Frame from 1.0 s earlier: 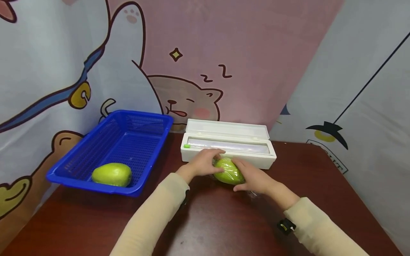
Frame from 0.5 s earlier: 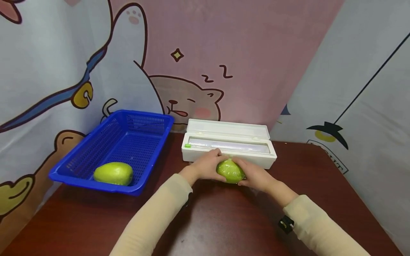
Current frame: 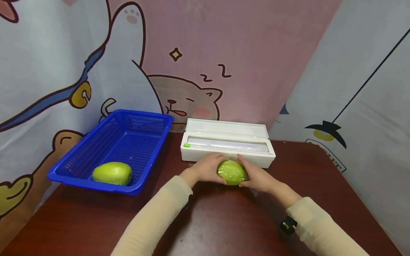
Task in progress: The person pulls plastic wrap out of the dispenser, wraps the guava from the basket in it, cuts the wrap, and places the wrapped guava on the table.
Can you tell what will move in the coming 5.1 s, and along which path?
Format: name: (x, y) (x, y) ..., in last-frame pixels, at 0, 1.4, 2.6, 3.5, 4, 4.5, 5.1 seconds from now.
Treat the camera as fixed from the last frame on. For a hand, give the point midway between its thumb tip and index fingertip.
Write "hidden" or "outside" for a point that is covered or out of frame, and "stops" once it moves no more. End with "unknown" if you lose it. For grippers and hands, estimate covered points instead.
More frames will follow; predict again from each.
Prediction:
left hand: (233, 172) (232, 174) (211, 169) (225, 168) (228, 173) stops

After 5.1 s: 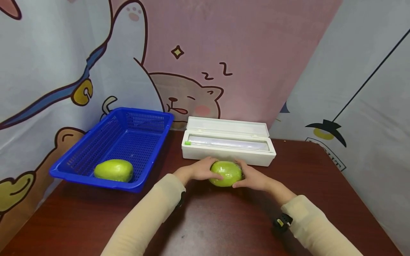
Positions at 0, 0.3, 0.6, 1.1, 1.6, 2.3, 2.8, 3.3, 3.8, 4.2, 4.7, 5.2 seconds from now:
green guava in plastic wrap: (226, 174) (223, 172) (223, 172) (222, 174) (221, 174) (225, 175) (236, 175) (250, 168) (268, 157) (280, 152) (292, 153) (293, 155)
left hand: (227, 170) (225, 167) (223, 168) (218, 174) (223, 168) (226, 168) (235, 170) (249, 163) (265, 155) (276, 151) (290, 155) (296, 157)
right hand: (237, 172) (238, 168) (240, 166) (236, 164) (231, 168) (236, 167) (247, 167) (262, 160) (281, 152) (294, 150) (307, 152) (308, 154)

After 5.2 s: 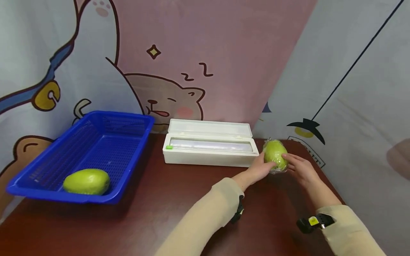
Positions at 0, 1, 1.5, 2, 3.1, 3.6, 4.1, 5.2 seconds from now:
green guava in plastic wrap: (275, 156) (269, 155) (268, 152) (268, 155) stops
left hand: (278, 157) (275, 164) (277, 168) (259, 157) (181, 145) (177, 144) (179, 148) (180, 148)
right hand: (290, 154) (283, 155) (281, 153) (283, 149) (263, 148) (254, 151) stops

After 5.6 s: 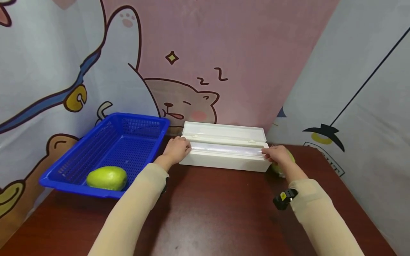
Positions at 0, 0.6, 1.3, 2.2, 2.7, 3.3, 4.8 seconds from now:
clear plastic wrap sheet: (226, 151) (226, 150) (225, 148) (226, 146) (227, 144) (228, 142) (230, 137)
left hand: (194, 149) (193, 146) (192, 141) (194, 136) (194, 132) (194, 127) (192, 118)
right hand: (267, 153) (268, 153) (269, 154) (267, 147) (271, 143) (277, 139) (287, 130)

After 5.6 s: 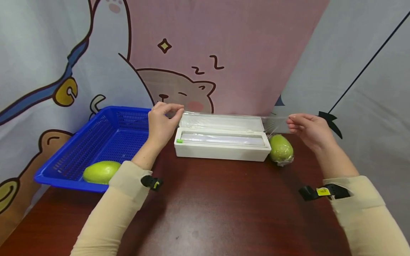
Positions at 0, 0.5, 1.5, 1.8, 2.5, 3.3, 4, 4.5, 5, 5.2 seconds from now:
clear plastic wrap sheet: (228, 127) (229, 126) (230, 129) (229, 135) (229, 148) (228, 164) (224, 172) (224, 178) stops
left hand: (187, 107) (185, 108) (190, 123) (188, 129) (186, 146) (186, 178) (183, 196) (188, 194) (189, 198) (192, 198)
right hand: (295, 116) (300, 117) (303, 121) (295, 129) (296, 147) (289, 182) (277, 201) (275, 209) (271, 211) (271, 210)

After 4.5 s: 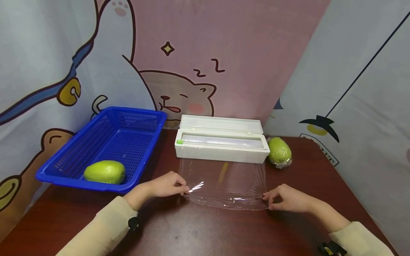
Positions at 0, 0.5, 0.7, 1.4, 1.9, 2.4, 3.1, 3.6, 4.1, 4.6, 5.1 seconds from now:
green guava: (104, 173) (104, 173) (104, 173) (104, 173) (104, 173) (104, 173) (104, 173) (106, 171) (109, 171) (117, 156) (118, 144)
left hand: (189, 194) (189, 198) (192, 198) (194, 198) (195, 192) (173, 157) (114, 154) (109, 165) (112, 169) (124, 152) (125, 140)
right hand: (273, 209) (270, 211) (270, 210) (258, 186) (252, 192) unknown

